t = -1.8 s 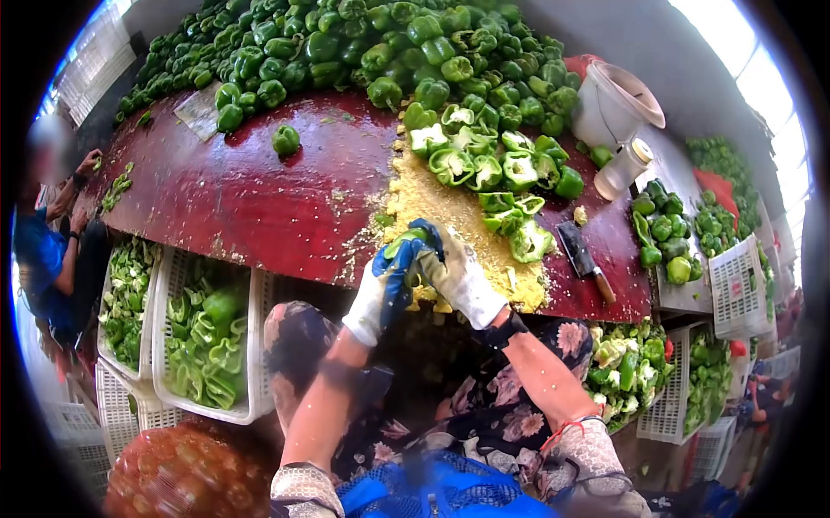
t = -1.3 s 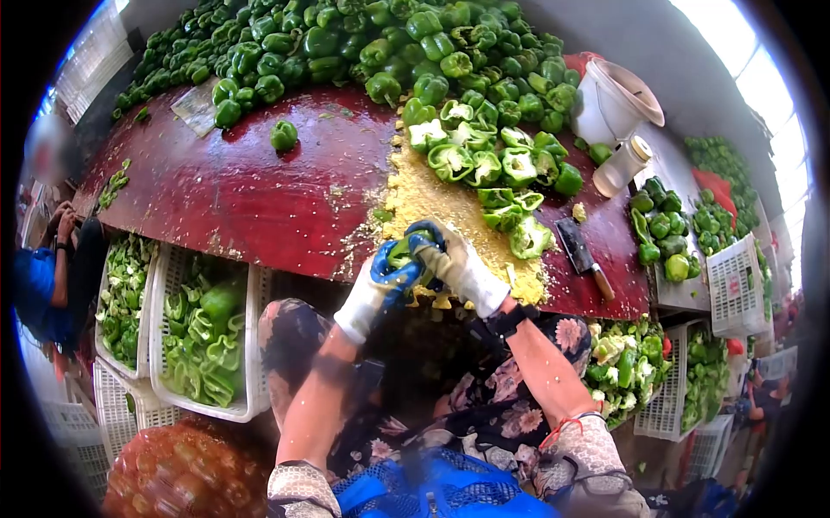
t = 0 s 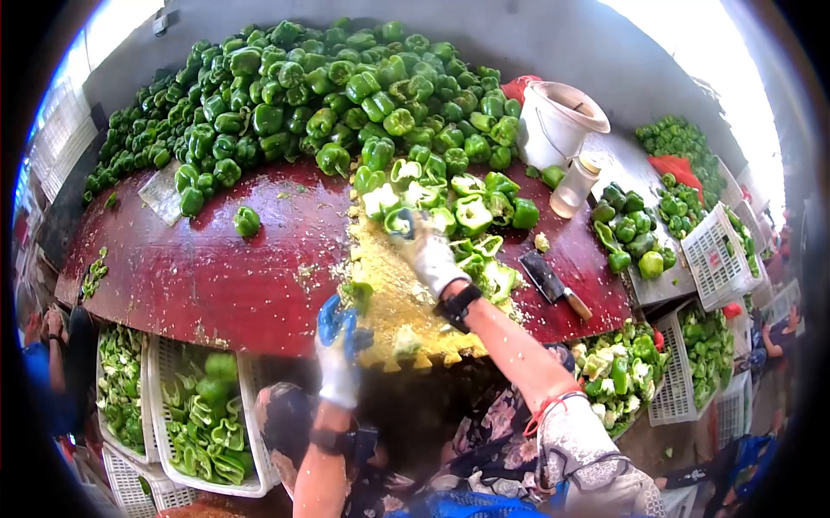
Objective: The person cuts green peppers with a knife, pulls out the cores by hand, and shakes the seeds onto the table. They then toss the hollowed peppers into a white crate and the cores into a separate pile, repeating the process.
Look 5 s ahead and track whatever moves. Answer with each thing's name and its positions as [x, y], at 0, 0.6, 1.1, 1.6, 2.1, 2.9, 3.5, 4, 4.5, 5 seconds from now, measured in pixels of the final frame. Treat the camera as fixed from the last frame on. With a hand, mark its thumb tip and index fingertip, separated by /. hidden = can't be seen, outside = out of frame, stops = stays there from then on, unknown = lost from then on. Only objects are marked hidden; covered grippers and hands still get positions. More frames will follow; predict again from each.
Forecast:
cut green pepper half: [401, 223] [386, 254] [342, 317] [361, 323] [370, 322] [405, 287] [173, 373] [184, 403] stops
cut green pepper half: hidden hidden hidden hidden [472, 268] [472, 268] [475, 264] [417, 311] [400, 323] [405, 325]
left hand: [352, 313]/[341, 297] [355, 311]/[350, 298] [336, 318]/[352, 293] [362, 319]/[365, 298] [374, 325]/[369, 304] [345, 312]/[355, 292] [198, 347]/[228, 299] [411, 320]/[418, 302] [383, 307]/[390, 290] [391, 318]/[391, 299]
right hand: [393, 234]/[405, 207] [398, 258]/[397, 227] [367, 322]/[372, 297] [383, 340]/[361, 314] [387, 343]/[372, 323] [402, 307]/[405, 287] [481, 279]/[475, 252] [427, 327]/[431, 281] [412, 317]/[417, 294] [407, 308]/[407, 287]

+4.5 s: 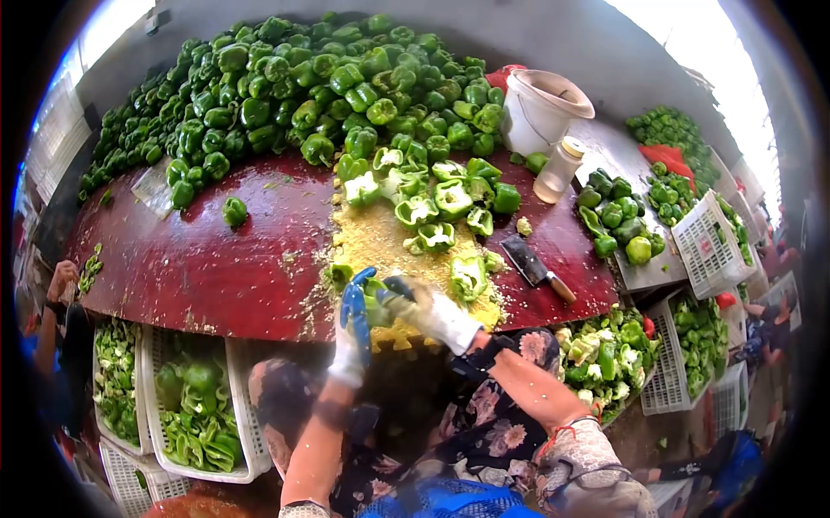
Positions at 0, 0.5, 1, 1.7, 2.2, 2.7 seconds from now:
cut green pepper half: [376, 303] [381, 305] [392, 295] hidden hidden hidden
pale green pepper half: [468, 276] [468, 276] [468, 276] [474, 298] [477, 312] hidden
left hand: [359, 287]/[368, 271] [367, 298]/[368, 280] [384, 294]/[386, 272] [398, 292]/[399, 273] [391, 288]/[398, 271] [361, 284]/[379, 269]
right hand: [388, 297]/[395, 276] [383, 288]/[385, 269] [387, 292]/[389, 270] [482, 284]/[480, 267] [424, 319]/[425, 283] [505, 265]/[509, 253]

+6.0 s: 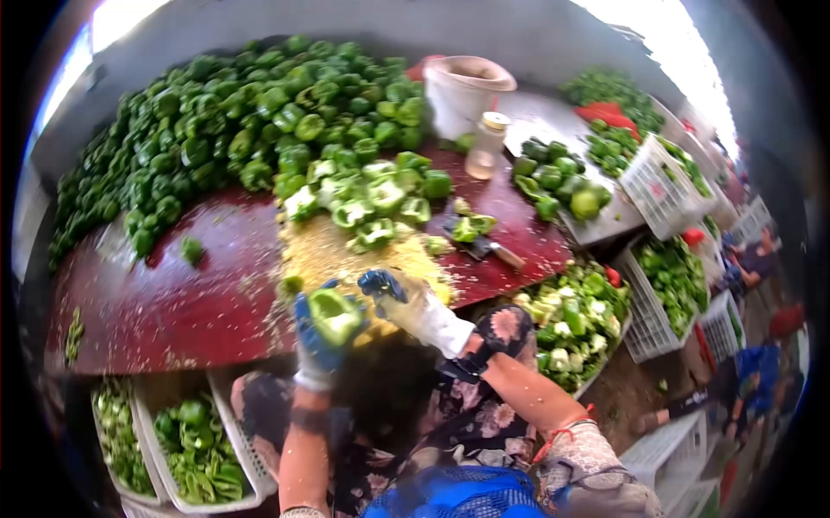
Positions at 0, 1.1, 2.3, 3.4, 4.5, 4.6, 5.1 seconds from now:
pale green pepper half: [335, 315] [320, 316] [181, 424] hidden hidden hidden hidden
cut green pepper half: [376, 233] [376, 233] [376, 233] [309, 323] [336, 306] [339, 306] [319, 304]
left hand: [335, 307]/[335, 284] [303, 305]/[326, 294] [275, 311]/[295, 297] [293, 304]/[307, 284] [325, 302]/[317, 277] [326, 300]/[318, 277] [292, 293]/[303, 276]
right hand: [376, 299]/[372, 281] [355, 289]/[347, 264] [309, 273]/[314, 249] [319, 322]/[301, 303] [347, 263]/[339, 257] [354, 256]/[346, 252] [330, 312]/[321, 275]

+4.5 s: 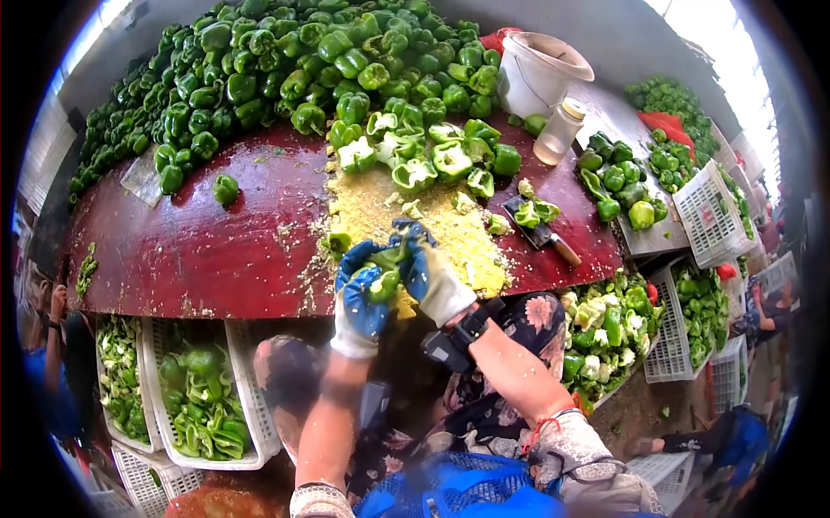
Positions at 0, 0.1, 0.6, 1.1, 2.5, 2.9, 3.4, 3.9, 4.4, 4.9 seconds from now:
cut green pepper half: [384, 276] [386, 276] [364, 272] [260, 246] hidden hidden hidden hidden hidden hidden
cut green pepper half: [414, 176] [414, 176] [414, 176] [414, 176] [394, 233] [368, 279] [367, 268] [377, 269] [365, 265] [362, 275]
left hand: [377, 271]/[370, 242] [379, 270]/[372, 242] [340, 256]/[354, 238] [295, 279]/[303, 262] [351, 265]/[350, 253] [349, 256]/[360, 249] [346, 255]/[354, 245] [367, 262]/[363, 237] [373, 254]/[372, 242] [342, 257]/[354, 244]
right hand: [405, 230]/[397, 221] [415, 223]/[406, 217] [380, 283]/[377, 240] [310, 244]/[317, 203] [415, 243]/[408, 213] [390, 286]/[369, 258] [374, 266]/[372, 247] [427, 239]/[431, 208] [409, 277]/[389, 260] [422, 246]/[412, 225]

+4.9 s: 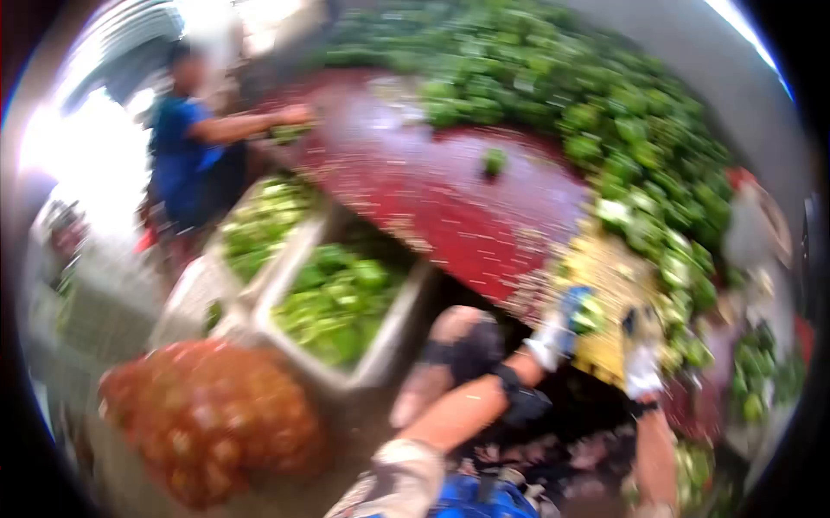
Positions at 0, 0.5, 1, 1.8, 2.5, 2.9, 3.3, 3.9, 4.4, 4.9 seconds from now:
cut green pepper half: [587, 315] [614, 319] [621, 318] [396, 219] hidden hidden hidden hidden hidden hidden
green pepper half with white core: [612, 215] [612, 215] [612, 215] [612, 215] [604, 269] [597, 292] [585, 300] [569, 278] [582, 287] [586, 288]
left hand: [577, 289]/[587, 285] [573, 287]/[594, 295] [583, 287]/[605, 293] [512, 255]/[541, 250] [549, 267]/[561, 262] [565, 286]/[567, 280] [568, 280]/[571, 274] [550, 262]/[579, 257] [565, 269]/[592, 265] [567, 271]/[591, 266]
right hand: [630, 323]/[636, 303] [596, 342]/[602, 318] [601, 334]/[621, 304] [577, 220]/[581, 189] [613, 279]/[600, 254] [593, 296]/[606, 268] [590, 315]/[591, 276] [308, 450]/[266, 413] [397, 379]/[379, 369] [381, 502]/[335, 477]

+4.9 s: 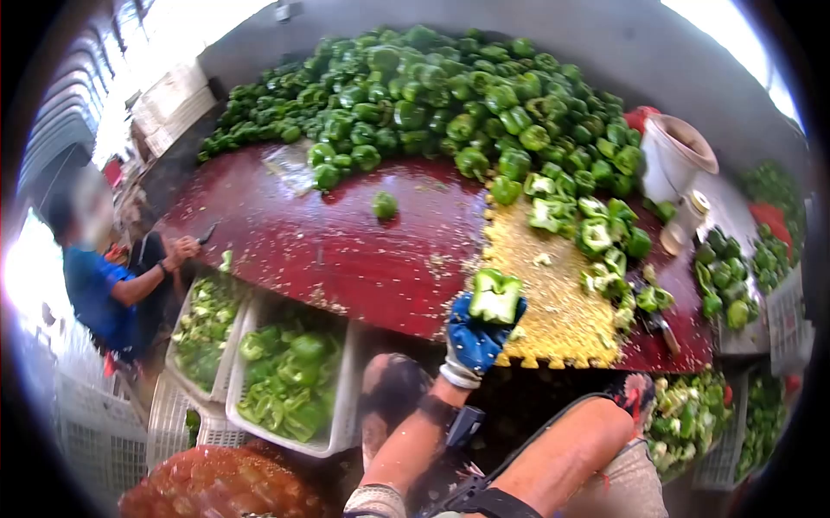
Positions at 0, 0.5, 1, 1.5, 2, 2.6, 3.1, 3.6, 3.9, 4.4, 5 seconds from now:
green pepper half with white core: [495, 297] [480, 297] [467, 294] [501, 286] [486, 294] [471, 309] [480, 308] [563, 266] [530, 248] hidden hidden
cut green pepper half: hidden hidden hidden hidden hidden hidden [552, 214] [552, 214] [552, 214] [540, 220] [501, 307]
left hand: [467, 290]/[492, 276] [456, 291]/[477, 277] [443, 286]/[467, 272] [491, 294]/[484, 275] [478, 296]/[477, 279] [459, 299]/[482, 297] [488, 312]/[489, 293] [504, 312]/[485, 273] [479, 301]/[468, 285] [476, 297]/[475, 287] [488, 305]/[488, 293]
right hand: outside outside/[253, 496] [490, 284]/[496, 254] [514, 275]/[518, 259] [492, 305]/[503, 275] [462, 328]/[472, 282] [478, 321]/[473, 293] [555, 265]/[566, 249] [539, 246]/[531, 228] [531, 232]/[535, 198] [511, 311]/[492, 285]

